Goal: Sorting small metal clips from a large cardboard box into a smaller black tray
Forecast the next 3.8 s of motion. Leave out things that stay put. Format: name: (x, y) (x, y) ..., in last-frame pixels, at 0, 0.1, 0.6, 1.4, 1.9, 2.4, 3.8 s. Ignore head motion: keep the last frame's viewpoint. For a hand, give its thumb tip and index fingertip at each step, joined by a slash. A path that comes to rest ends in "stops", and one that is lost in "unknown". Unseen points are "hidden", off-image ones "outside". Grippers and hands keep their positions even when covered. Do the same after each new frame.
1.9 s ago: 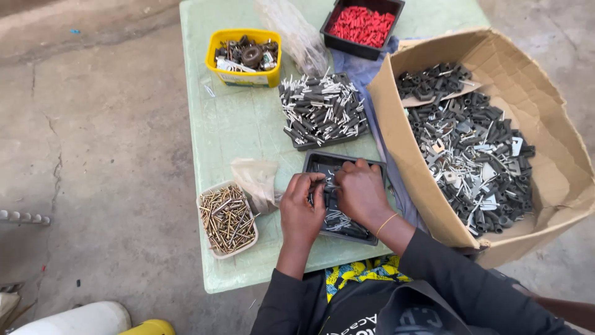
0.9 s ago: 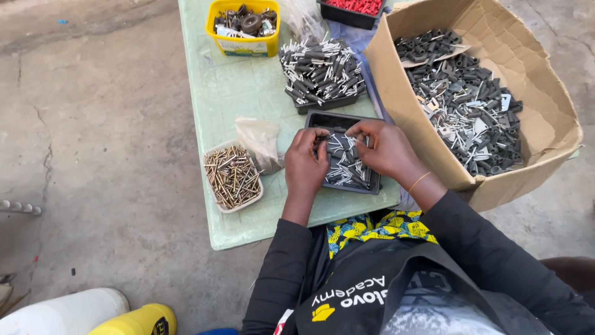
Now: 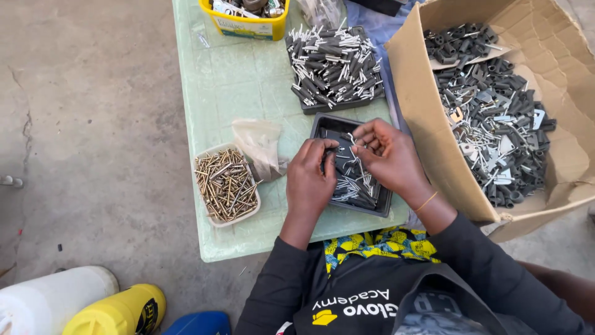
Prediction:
right hand: (356, 149)/(355, 132) (353, 145)/(354, 118) (349, 139)/(352, 134) (375, 149)/(371, 144) (373, 153)/(370, 147) (362, 143)/(363, 135) (367, 152)/(364, 145)

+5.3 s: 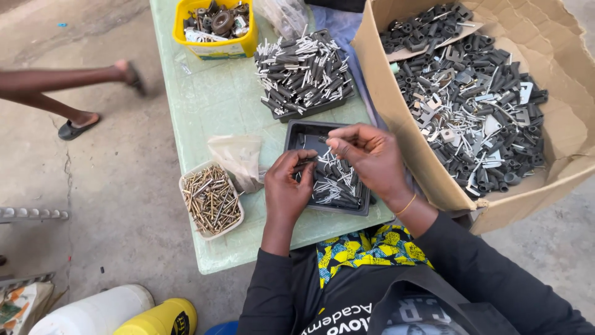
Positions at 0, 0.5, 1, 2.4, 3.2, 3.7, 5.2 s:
bunch of small black and silver clips: (302, 167) (307, 166) (307, 166) (300, 158) (302, 155) (308, 155) (311, 170)
right hand: (330, 142)/(330, 132) (339, 156)/(338, 152) (341, 157)/(340, 158) (323, 160)/(332, 159) (326, 142)/(326, 133) (324, 147)/(322, 140) (332, 158)/(332, 157)

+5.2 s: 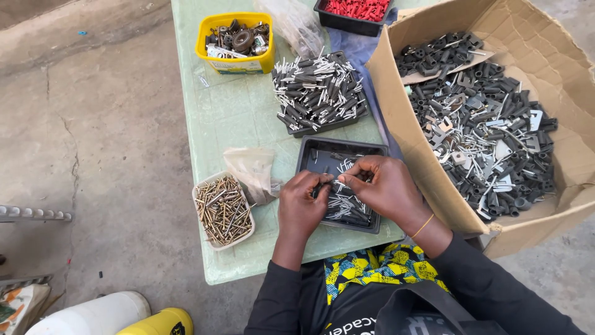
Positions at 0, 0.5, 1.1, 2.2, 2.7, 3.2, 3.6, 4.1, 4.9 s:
bunch of small black and silver clips: (322, 186) (321, 185) (325, 171) (300, 118) hidden hidden hidden hidden hidden
bunch of small black and silver clips: hidden hidden hidden hidden hidden hidden (325, 172) (311, 171) (316, 177)
left hand: (329, 186)/(331, 180) (329, 184)/(330, 178) (327, 177)/(325, 166) (310, 116)/(302, 106) (303, 188)/(304, 171) (306, 183)/(302, 161) (333, 174)/(325, 161) (317, 168)/(316, 162) (322, 175)/(324, 165)
right hand: (344, 176)/(344, 174) (338, 179)/(339, 176) (349, 167)/(350, 147) (349, 171)/(344, 156) (348, 170)/(340, 158) (326, 173)/(325, 164) (340, 168)/(337, 161) (351, 176)/(339, 167) (343, 171)/(341, 160)

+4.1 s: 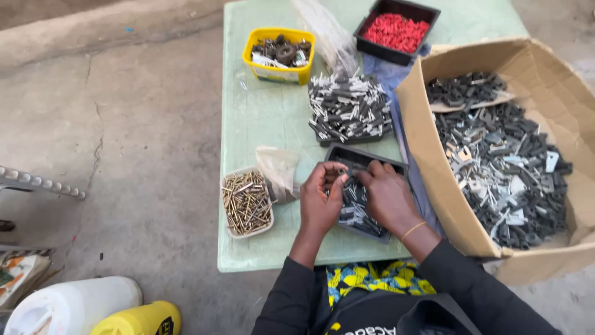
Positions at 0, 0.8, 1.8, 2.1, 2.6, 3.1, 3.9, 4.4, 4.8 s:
bunch of small black and silver clips: (337, 177) (340, 182) (350, 186) (349, 182) (353, 186) (354, 188) (349, 178) stops
left hand: (342, 175)/(343, 169) (347, 181)/(350, 172) (353, 189)/(359, 179) (355, 188)/(359, 181) (354, 187)/(360, 176) (357, 190)/(360, 185) (348, 182)/(353, 171) stops
right hand: (370, 189)/(359, 180) (365, 182)/(364, 171) (372, 187)/(365, 180) (367, 181)/(369, 177) (373, 182)/(366, 176) (369, 187)/(363, 179) (390, 179)/(382, 166) (362, 187)/(369, 188) (367, 180)/(372, 174)

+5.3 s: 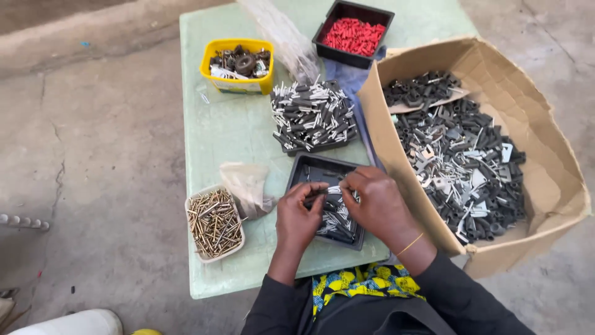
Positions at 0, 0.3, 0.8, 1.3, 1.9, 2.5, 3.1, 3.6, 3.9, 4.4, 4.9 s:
right hand: (342, 188)/(346, 189) (343, 194)/(339, 192) (345, 192)/(345, 187) (348, 196)/(348, 189) (344, 194)/(345, 192) (343, 195)/(337, 184) (333, 218)/(334, 214) (336, 201)/(336, 196) (342, 193)/(341, 186) (335, 193)/(340, 191) (332, 206)/(333, 202)

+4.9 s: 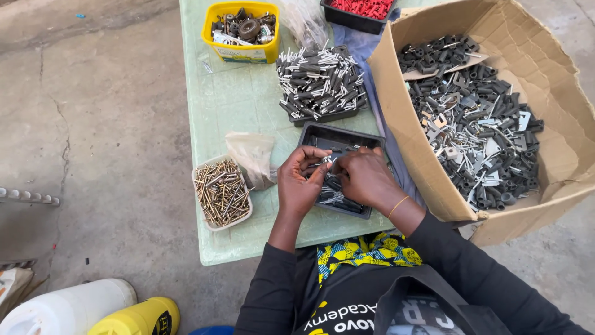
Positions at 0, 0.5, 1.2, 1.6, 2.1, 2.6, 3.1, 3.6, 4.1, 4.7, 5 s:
bunch of small black and silver clips: (322, 162) (319, 153) (321, 154) (321, 154) (327, 155) (334, 165) (339, 165) (339, 167) (332, 167) (306, 116) (301, 91)
left hand: (331, 162)/(325, 155) (327, 159)/(320, 146) (329, 159)/(322, 148) (329, 159)/(322, 149) (329, 164)/(327, 148) (335, 172)/(338, 157) (338, 174)/(339, 157) (339, 176)/(341, 160) (338, 172)/(341, 158) (304, 122)/(304, 111) (307, 91)/(306, 87)
right hand: (339, 179)/(341, 175) (346, 187)/(345, 184) (341, 182)/(344, 179) (342, 179)/(344, 179) (343, 158)/(343, 155) (349, 161)/(348, 153) (358, 160)/(356, 144) (357, 160)/(359, 144) (345, 162)/(348, 163) (350, 171)/(348, 157) (351, 171)/(350, 155)

